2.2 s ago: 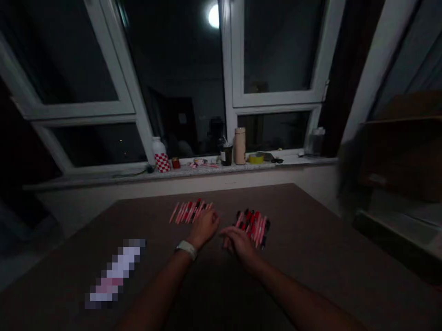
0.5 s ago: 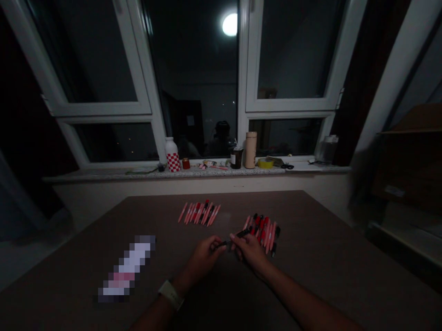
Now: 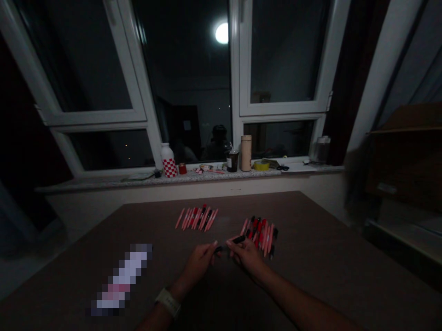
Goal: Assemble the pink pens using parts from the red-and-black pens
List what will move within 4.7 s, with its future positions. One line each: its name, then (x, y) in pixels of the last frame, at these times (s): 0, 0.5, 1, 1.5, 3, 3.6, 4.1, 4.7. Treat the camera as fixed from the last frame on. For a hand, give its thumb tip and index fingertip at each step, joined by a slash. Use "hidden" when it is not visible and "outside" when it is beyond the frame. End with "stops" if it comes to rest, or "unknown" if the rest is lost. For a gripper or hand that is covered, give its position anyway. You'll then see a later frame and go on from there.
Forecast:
black pen barrel: (237, 240) (241, 236) (242, 238) (243, 237) stops
left hand: (218, 241)/(218, 258) (221, 247)/(216, 248) (221, 245)/(217, 255) (220, 245)/(216, 253) (218, 242)/(217, 257) (220, 244)/(220, 258) (216, 240)/(216, 260) (220, 244)/(219, 243)

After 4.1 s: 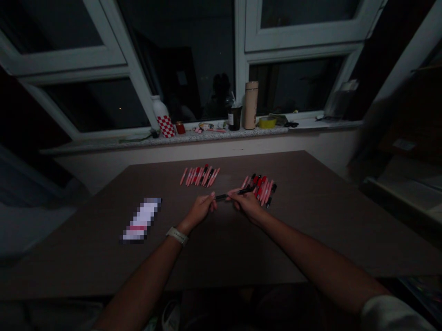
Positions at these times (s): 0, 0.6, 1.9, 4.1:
black pen grip section: (220, 198) (222, 197) (208, 193) (205, 194)
left hand: (215, 192)/(216, 208) (219, 196)/(218, 196) (204, 189)/(205, 191) (213, 192)/(207, 197)
right hand: (229, 193)/(228, 194) (230, 193)/(229, 195) (238, 190)/(239, 193) (237, 191)/(238, 195)

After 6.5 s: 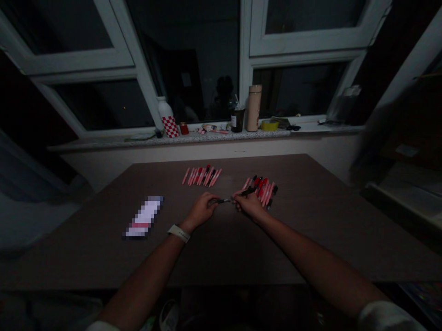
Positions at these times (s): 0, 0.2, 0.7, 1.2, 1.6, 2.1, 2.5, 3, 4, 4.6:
black pen barrel: (247, 192) (245, 193) (243, 194) (241, 193) (239, 197) (236, 206) (239, 200) stops
black pen grip section: (220, 200) (218, 204) (218, 205) (218, 205) (219, 205) (221, 205) (220, 210) stops
right hand: (234, 196)/(234, 197) (233, 197)/(232, 199) (232, 198)/(231, 199) (232, 197)/(232, 199) (236, 203)/(233, 202) (234, 209)/(226, 204) (235, 205)/(233, 203) (235, 205)/(235, 203) (234, 202)/(236, 202) (232, 201)/(234, 199)

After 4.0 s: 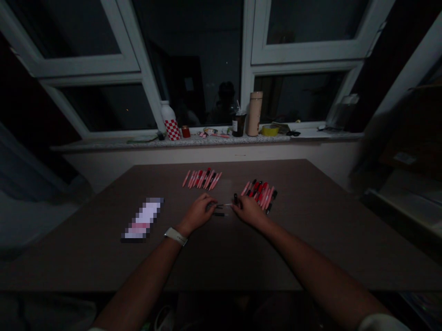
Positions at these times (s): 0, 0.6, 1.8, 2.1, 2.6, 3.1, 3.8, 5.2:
left hand: (216, 205)/(218, 203) (216, 206)/(218, 205) (215, 206)/(216, 207) (214, 202)/(215, 203) (220, 201)/(220, 201) (222, 205)/(223, 206) (225, 209)/(227, 208) (220, 197)/(222, 194)
right hand: (233, 206)/(235, 206) (231, 204)/(234, 203) (228, 206)/(234, 201) (230, 198)/(235, 192) (228, 204)/(225, 200) (234, 197)/(233, 196) (230, 198)/(231, 195) (229, 202)/(230, 196)

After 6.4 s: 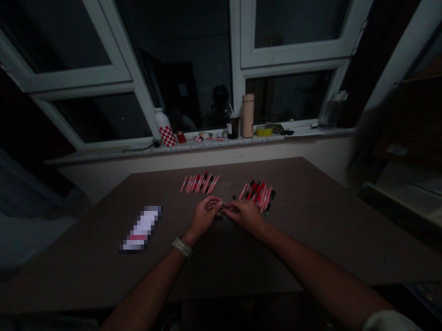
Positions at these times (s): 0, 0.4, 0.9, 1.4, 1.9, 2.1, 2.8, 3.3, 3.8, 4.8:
black pen barrel: (229, 206) (228, 205) (226, 204) (226, 201) (236, 196) (230, 200) (224, 203) (222, 200) (210, 198) (215, 201)
left hand: (223, 203)/(220, 203) (224, 205)/(221, 204) (222, 205)/(222, 204) (222, 204)/(225, 200) (223, 204)/(226, 201) (223, 205)/(225, 202) (227, 211)/(225, 207) (225, 206)/(222, 205) (214, 197)/(212, 197) (219, 201)/(216, 201)
right hand: (225, 211)/(226, 209) (225, 209)/(226, 206) (224, 210)/(224, 206) (227, 206)/(225, 205) (234, 196)/(232, 195) (230, 201)/(228, 201) (226, 204)/(223, 204) (231, 198)/(228, 198) (228, 204)/(227, 203) (229, 205)/(226, 203)

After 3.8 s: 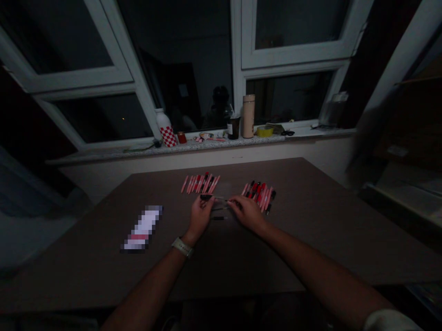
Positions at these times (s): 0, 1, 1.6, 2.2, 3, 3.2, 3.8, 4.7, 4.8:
black pen barrel: (211, 198) (216, 201) (226, 203) (228, 206) hidden hidden hidden hidden hidden
left hand: (215, 197)/(213, 197) (220, 201)/(217, 201) (226, 206)/(222, 207) (224, 207)/(225, 204) (226, 219)/(224, 217) (225, 217)/(223, 215) (214, 209)/(213, 207) (212, 201)/(212, 200) (213, 202)/(213, 201)
right hand: (229, 204)/(228, 203) (230, 205)/(227, 203) (232, 203)/(229, 196) (229, 201)/(229, 196) (235, 196)/(232, 190) (235, 196)/(231, 190) (236, 197)/(232, 191) (235, 199)/(232, 195) (234, 199)/(231, 195)

